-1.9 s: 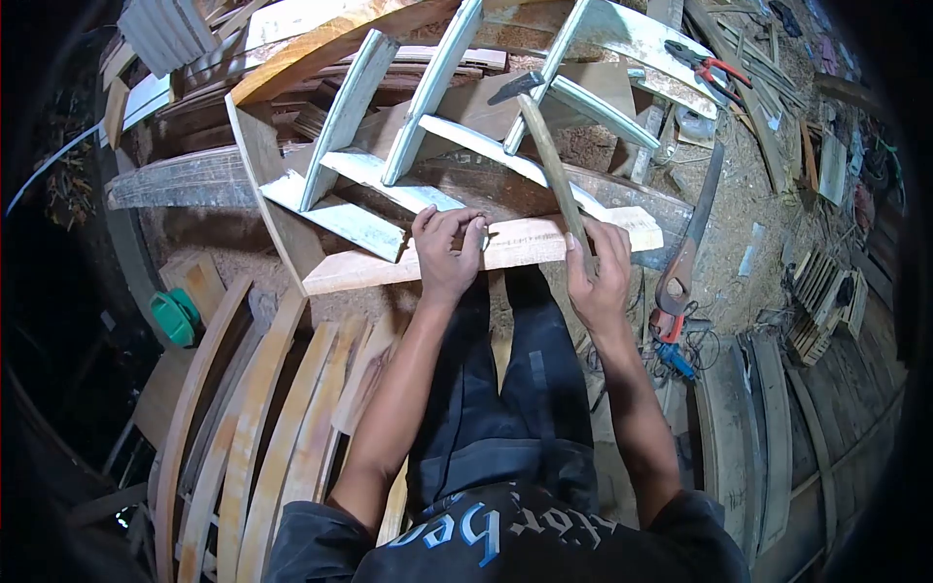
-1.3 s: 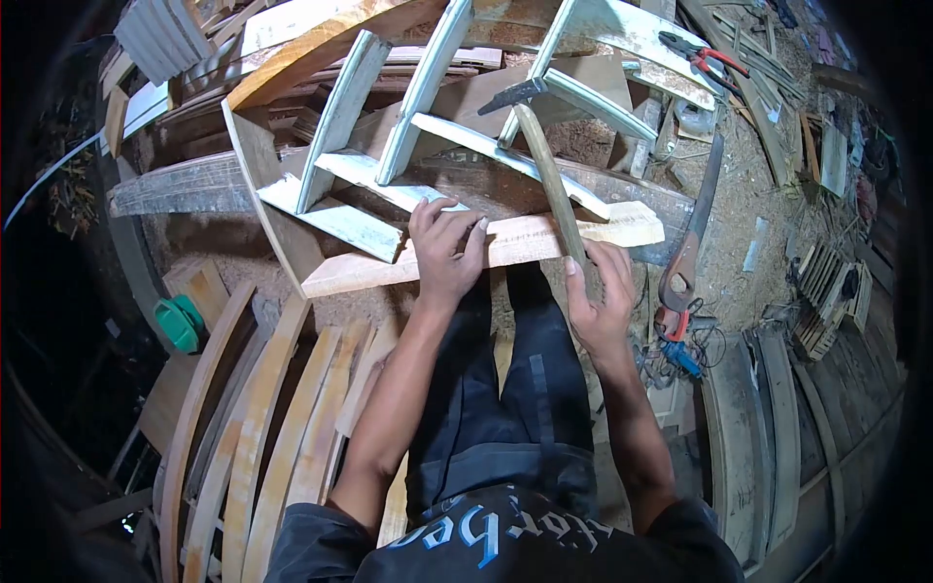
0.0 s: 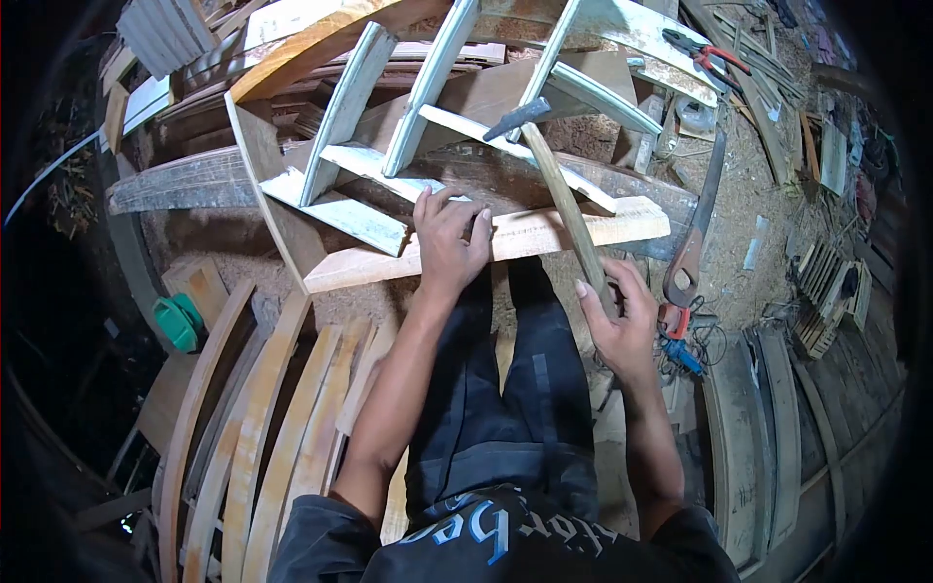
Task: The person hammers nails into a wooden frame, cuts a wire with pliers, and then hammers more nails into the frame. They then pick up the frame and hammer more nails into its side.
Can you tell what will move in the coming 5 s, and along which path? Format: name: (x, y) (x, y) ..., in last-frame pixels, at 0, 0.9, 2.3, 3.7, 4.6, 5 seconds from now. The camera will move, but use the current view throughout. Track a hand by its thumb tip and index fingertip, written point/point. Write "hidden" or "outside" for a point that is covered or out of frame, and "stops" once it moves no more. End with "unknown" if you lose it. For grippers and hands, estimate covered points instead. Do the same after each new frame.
wooden-handled claw hammer: (560, 194) (543, 236) (541, 227) (531, 222) (531, 237) (559, 208)
left hand: (485, 214)/(482, 208) (482, 214)/(480, 205) (488, 209)/(486, 202) (487, 216)/(483, 212) (487, 265)/(478, 218) (489, 265)/(477, 221)
right hand: (587, 285)/(596, 260) (583, 323)/(582, 289) (588, 307)/(583, 256) (584, 298)/(576, 256) (585, 304)/(575, 259) (597, 301)/(591, 258)

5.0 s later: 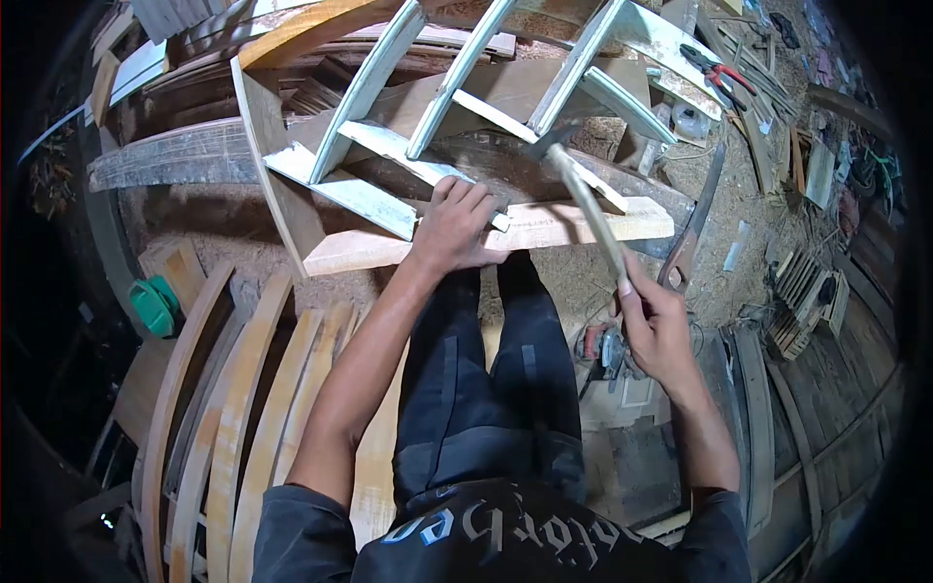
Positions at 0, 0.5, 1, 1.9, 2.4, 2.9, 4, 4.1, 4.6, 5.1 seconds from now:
wooden-handled claw hammer: (588, 204) (592, 205) (600, 195) (570, 231) (575, 220) (561, 229) (573, 220) (569, 224) (593, 182) (574, 209)
left hand: (504, 253)/(497, 209) (499, 248)/(494, 210) (499, 253)/(494, 211) (505, 250)/(491, 202) (507, 252)/(490, 188) (506, 252)/(488, 186) (501, 256)/(497, 190) (507, 251)/(485, 176) (506, 253)/(479, 170) (507, 252)/(486, 196)
right hand: (619, 294)/(614, 254) (614, 300)/(614, 260) (620, 290)/(619, 253) (606, 307)/(608, 260) (615, 305)/(613, 258) (609, 306)/(603, 260) (616, 295)/(608, 248) (616, 293)/(611, 251) (621, 275)/(620, 234) (608, 295)/(603, 251)

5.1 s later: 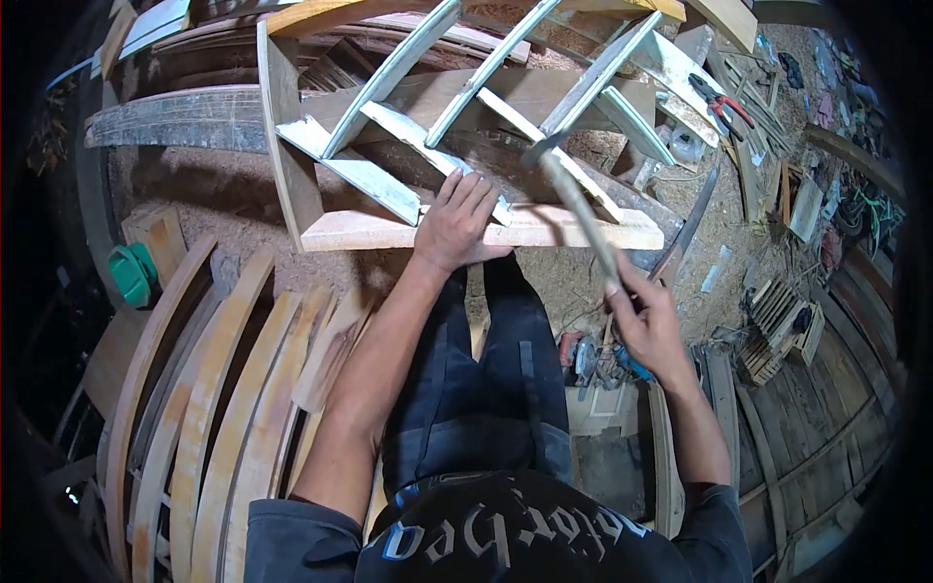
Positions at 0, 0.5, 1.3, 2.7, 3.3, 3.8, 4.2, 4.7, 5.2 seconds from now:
wooden-handled claw hammer: (580, 211) (575, 207) (588, 202) (567, 251) (586, 214) (573, 226) (590, 201) (578, 224) (575, 229)
right hand: (605, 293)/(603, 253) (614, 288)/(613, 255) (621, 282)/(617, 252) (582, 321)/(578, 308) (605, 286)/(589, 297) (595, 293)/(583, 298) (612, 279)/(597, 287) (610, 293)/(598, 294) (602, 295)/(591, 297)

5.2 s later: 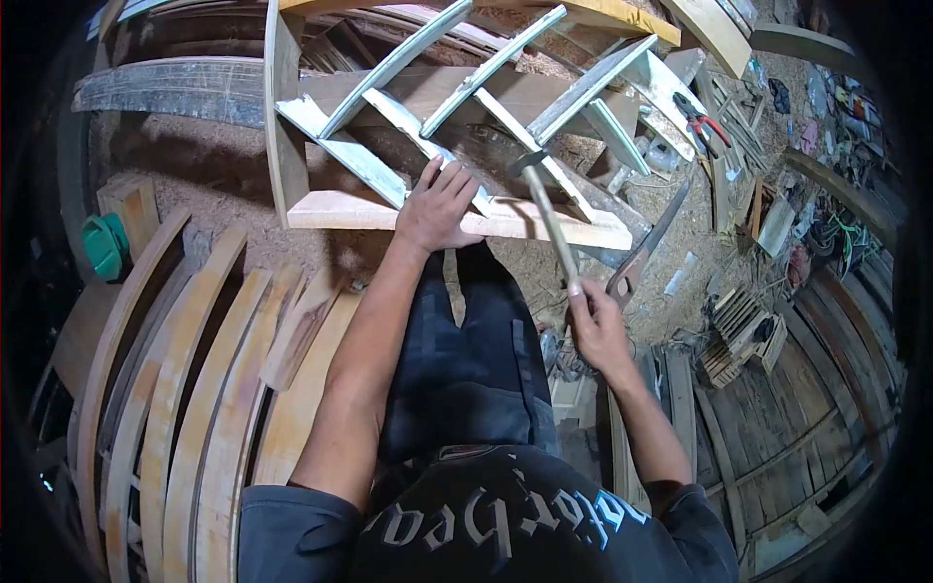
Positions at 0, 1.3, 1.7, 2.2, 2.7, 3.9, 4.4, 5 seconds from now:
wooden-handled claw hammer: (553, 226) (620, 176) (604, 179) (567, 252) (537, 252) (551, 241) (564, 235) (564, 233)
left hand: (478, 233)/(475, 180) (482, 232)/(476, 180) (480, 237)/(479, 183) (456, 245)/(463, 196) (457, 245)/(462, 195) (457, 246)/(461, 198) stops
right hand: (573, 286)/(562, 288) (593, 217)/(601, 216) (581, 229)/(598, 214) (558, 309)/(562, 297) (562, 311)/(561, 286) stops

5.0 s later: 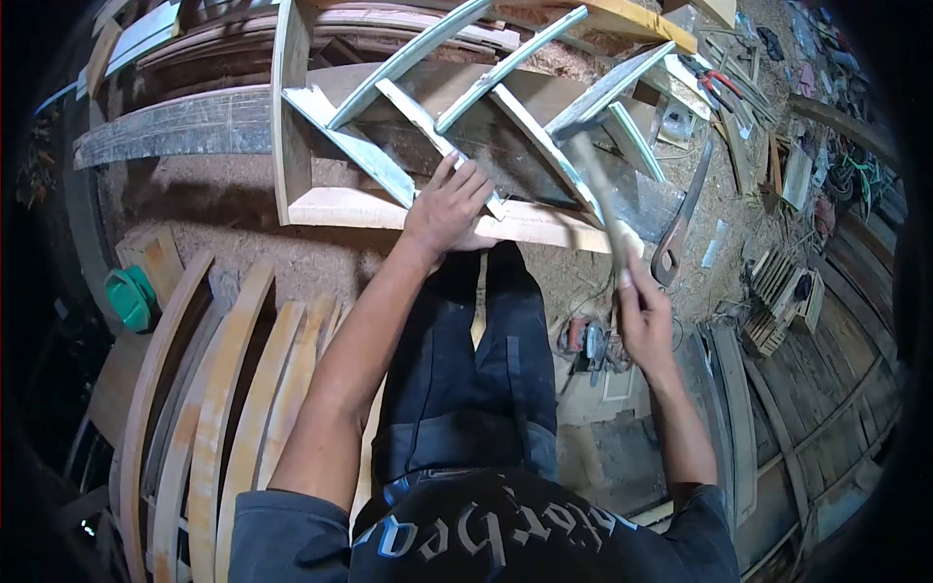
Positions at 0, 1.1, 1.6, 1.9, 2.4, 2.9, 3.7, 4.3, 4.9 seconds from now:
wooden-handled claw hammer: (604, 200) (546, 243) (626, 198) (633, 198) (573, 232) (554, 244) (579, 220) (548, 244) (547, 246)
right hand: (612, 287)/(611, 250) (582, 308)/(579, 275) (624, 282)/(629, 251) (628, 281)/(635, 251) (598, 305)/(599, 271) (585, 300)/(583, 267) (592, 298)/(594, 266) (589, 291)/(597, 257) (577, 305)/(580, 269)

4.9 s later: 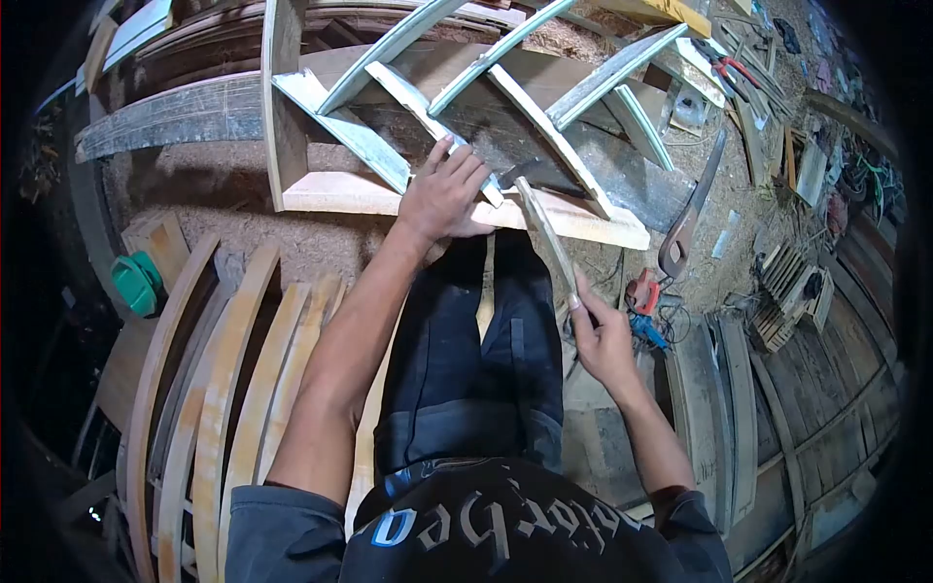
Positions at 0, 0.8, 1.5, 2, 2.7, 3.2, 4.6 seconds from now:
wooden-handled claw hammer: (547, 236) (546, 238) (594, 203) (562, 221) (608, 236) (583, 252) (546, 237)
wooden frame with diagonal slats: (474, 93) (473, 92) (473, 91) (473, 92) (447, 114) (461, 103) (474, 90)
right hand: (576, 300)/(580, 262) (574, 299)/(577, 265) (598, 281)/(603, 247) (579, 297)/(585, 263) (614, 278)/(596, 287) (598, 299)/(578, 304) (573, 297)/(570, 257)

